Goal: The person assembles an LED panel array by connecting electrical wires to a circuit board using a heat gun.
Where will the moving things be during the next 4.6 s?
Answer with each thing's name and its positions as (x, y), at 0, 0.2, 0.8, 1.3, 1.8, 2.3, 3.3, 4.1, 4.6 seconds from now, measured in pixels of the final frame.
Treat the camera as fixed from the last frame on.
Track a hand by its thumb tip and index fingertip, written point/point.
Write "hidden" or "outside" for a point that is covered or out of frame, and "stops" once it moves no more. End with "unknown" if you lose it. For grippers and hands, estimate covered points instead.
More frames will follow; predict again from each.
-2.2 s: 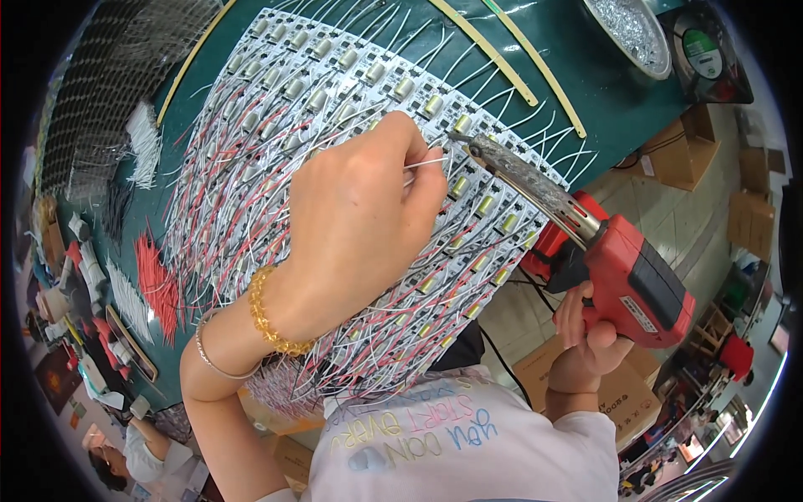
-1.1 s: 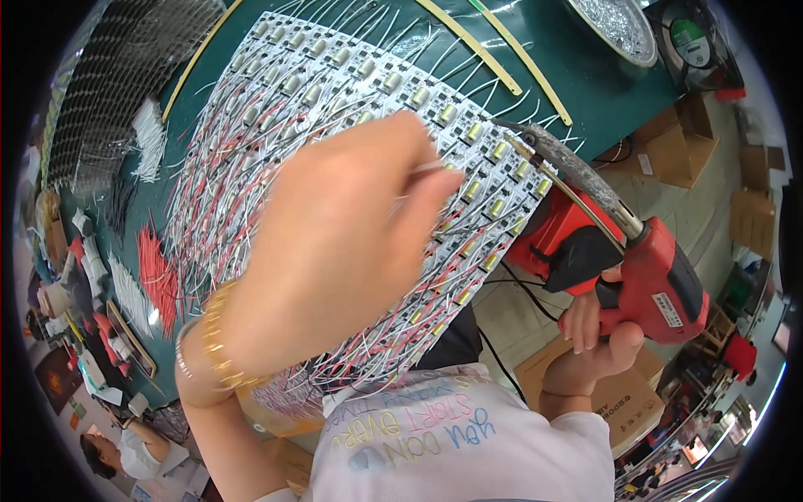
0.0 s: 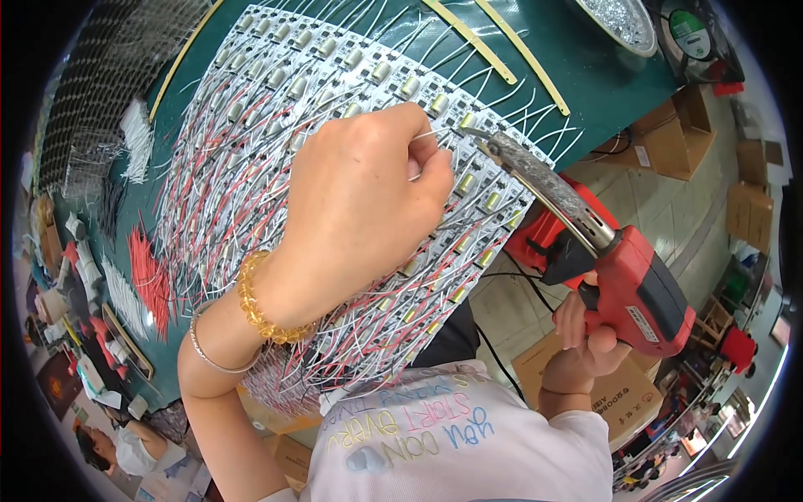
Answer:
red soldering gun: (630, 275) (626, 270) (651, 281) (654, 301) (626, 283) (633, 291) (587, 244) (605, 278) (663, 284)
thin white wires: (423, 137) (423, 135) hidden hidden (474, 157) (478, 158) hidden hidden hidden
thin white wires: hidden hidden hidden hidden hidden hidden hidden (108, 263) (81, 245)
left hand: (438, 159)/(411, 166) (439, 157)/(411, 163) (369, 129)/(366, 129) (468, 174)/(463, 181) (466, 171)/(453, 182) (470, 174)/(455, 184) (112, 280)/(109, 280) (104, 264)/(104, 261) (84, 254)/(84, 248)
right hand: (615, 349)/(592, 261) (610, 346)/(587, 260) (633, 351)/(610, 266) (636, 368)/(615, 284) (613, 354)/(584, 284) (618, 361)/(599, 275) (540, 278)/(529, 208) (561, 319)/(550, 234) (638, 340)/(616, 259)

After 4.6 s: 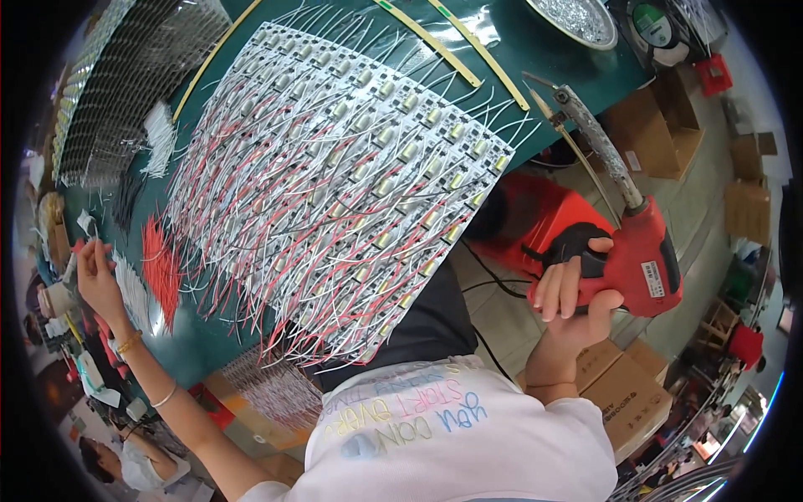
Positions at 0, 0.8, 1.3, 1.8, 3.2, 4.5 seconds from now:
red soldering gun: (640, 248) (608, 288) (610, 289) (604, 285) (626, 288) (603, 300)
thin white wires: (95, 235) (451, 167) (451, 167) (451, 166) (449, 168) (473, 181)
left hand: (99, 243)/(99, 239) (447, 183)/(435, 191) (445, 183)/(434, 190) (445, 181)/(432, 189) (445, 180)/(432, 189) (460, 196)/(455, 193)
right hand: (623, 304)/(592, 232) (595, 351)/(569, 281) (591, 348)/(568, 277) (591, 342)/(565, 281) (609, 344)/(582, 268) (582, 351)/(569, 295)

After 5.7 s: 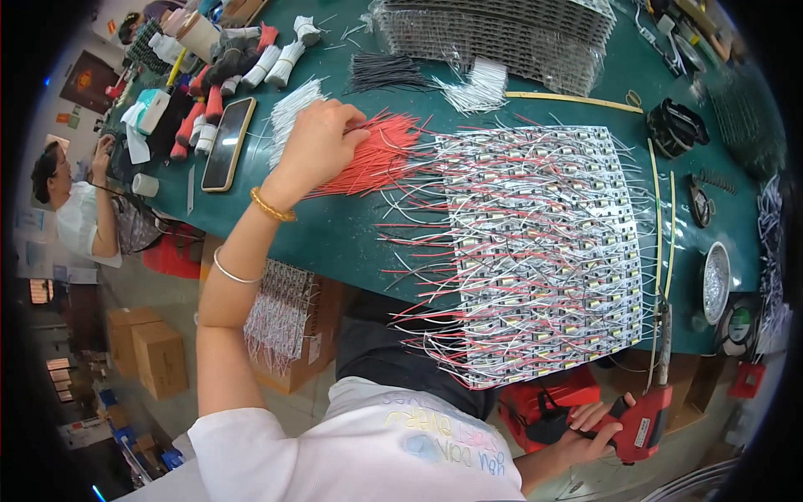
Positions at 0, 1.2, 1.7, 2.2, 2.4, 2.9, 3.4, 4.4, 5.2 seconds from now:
red soldering gun: (645, 418) (646, 407) (647, 421) (733, 378) (750, 310) (690, 234) (668, 228) (677, 236) (670, 257)
small bunch of red wires: (369, 128) (404, 88) (407, 86) (594, 131) (602, 138) (586, 131) (586, 136) (586, 134) (591, 153)
left hand: (359, 128)/(359, 121) (384, 73)/(384, 68) (388, 90)/(381, 83) (587, 132)/(573, 127) (595, 138)/(580, 136) (586, 141)/(567, 141) (584, 143)/(566, 144) (584, 138)/(566, 139) (590, 157)/(573, 156)
right hand: (624, 427)/(633, 392) (625, 418)/(633, 389) (627, 424)/(639, 397) (699, 384)/(726, 358) (722, 325)/(728, 302) (679, 252)/(664, 238) (653, 251)/(648, 242) (653, 258)/(653, 251) (646, 281)/(654, 265)

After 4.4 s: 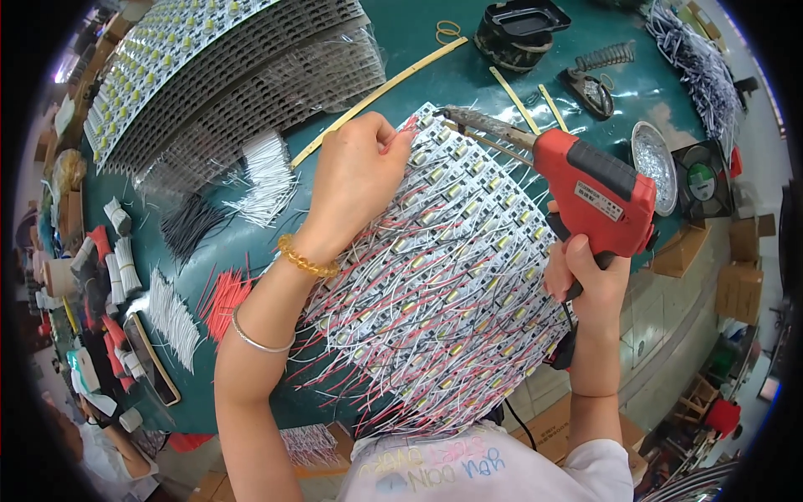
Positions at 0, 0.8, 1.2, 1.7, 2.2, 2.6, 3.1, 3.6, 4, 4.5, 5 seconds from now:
red soldering gun: (583, 183) (586, 206) (577, 205) (619, 219) (634, 239) (634, 251) (657, 279) (655, 277) (646, 252) (627, 235) (604, 225)
small bunch of red wires: (405, 127) (425, 145) (420, 149) (419, 150) (444, 146) (433, 145) (426, 137) (441, 135) (446, 145) (444, 163) (440, 168)
left hand: (405, 135)/(387, 150) (426, 152)/(407, 163) (424, 154)/(407, 165) (425, 154)/(409, 165) (439, 156)/(426, 161) (428, 149)/(424, 154) (428, 151)/(421, 155) (444, 149)/(439, 149) (447, 152)/(430, 164) (449, 167)/(432, 174) (449, 166)/(429, 177)
right hand: (564, 237)/(561, 214) (567, 259)/(571, 220) (557, 262)/(559, 228) (612, 266)/(588, 232) (634, 294)/(606, 249) (613, 297)/(607, 258) (629, 321)/(625, 273) (631, 325)/(623, 270) (627, 307)/(608, 256) (627, 294)/(599, 238) (606, 273)/(581, 249)

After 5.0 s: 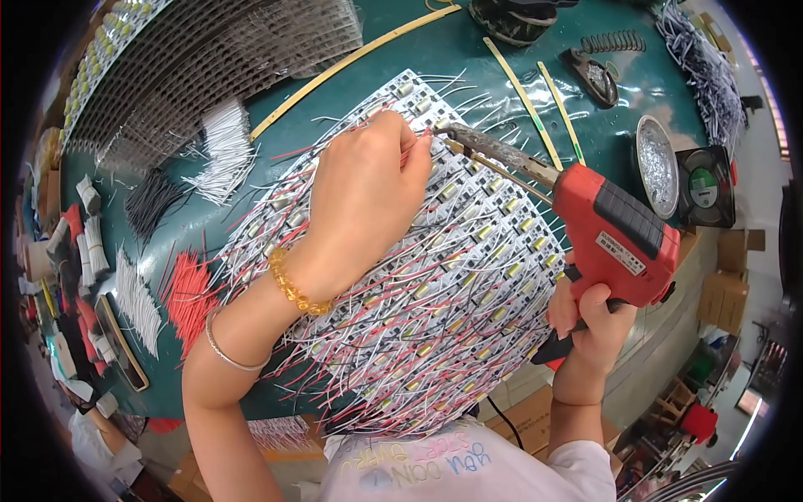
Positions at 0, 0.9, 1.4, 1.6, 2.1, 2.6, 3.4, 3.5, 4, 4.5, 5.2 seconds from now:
red soldering gun: (602, 222) (620, 237) (652, 258) (628, 245) (610, 241) (602, 242) (603, 240) (601, 239) (608, 249) (648, 287) (613, 277)
small bunch of red wires: (417, 143) (407, 151) (421, 162) (420, 167) (422, 166) (417, 167) (406, 171) (409, 172) (413, 172) (395, 170) (425, 182)
left hand: (427, 142)/(404, 154) (423, 143)/(401, 156) (443, 154)/(416, 168) (438, 160)/(415, 173) (438, 161)/(416, 173) (436, 157)/(413, 171) (431, 162)/(408, 176) (431, 163)/(407, 175) (432, 164)/(409, 177) (378, 174)/(356, 183) (451, 178)/(429, 187)
right hand: (602, 279)/(573, 247) (612, 304)/(584, 248) (649, 326)/(618, 260) (626, 308)/(598, 252) (599, 305)/(591, 251) (586, 303)/(591, 247) (595, 296)/(581, 259) (582, 297)/(579, 256) (597, 305)/(584, 255) (632, 340)/(609, 284) (595, 346)/(592, 279)

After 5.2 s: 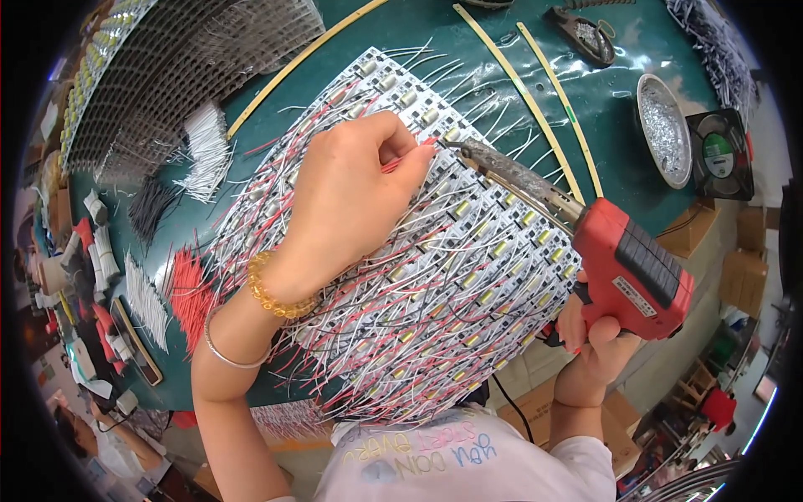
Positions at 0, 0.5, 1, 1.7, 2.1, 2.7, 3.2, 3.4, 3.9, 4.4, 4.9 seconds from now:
red soldering gun: (619, 255) (616, 258) (632, 275) (620, 285) (613, 289) (617, 290) (637, 306) (653, 304) (628, 318) (618, 312) (618, 313)
small bunch of red wires: (399, 159) (399, 160) (417, 127) (419, 192) (419, 192) (418, 190) (406, 170) (436, 208) stops
left hand: (426, 152)/(404, 164) (428, 150)/(406, 162) (415, 139)/(396, 146) (445, 183)/(428, 190) (446, 183)/(429, 190) (445, 182)/(428, 188) (386, 171)/(377, 171) (412, 193)/(395, 195) (465, 198)/(447, 202) stops
right hand: (595, 335)/(597, 257) (574, 330)/(590, 261) (612, 345)/(602, 271) (605, 353)/(590, 292) (569, 358)/(581, 295) (574, 355)/(584, 296) (611, 362)/(603, 301) (629, 367)/(606, 293) (617, 375)/(595, 301) (594, 374)/(585, 305) (601, 375)/(580, 305)

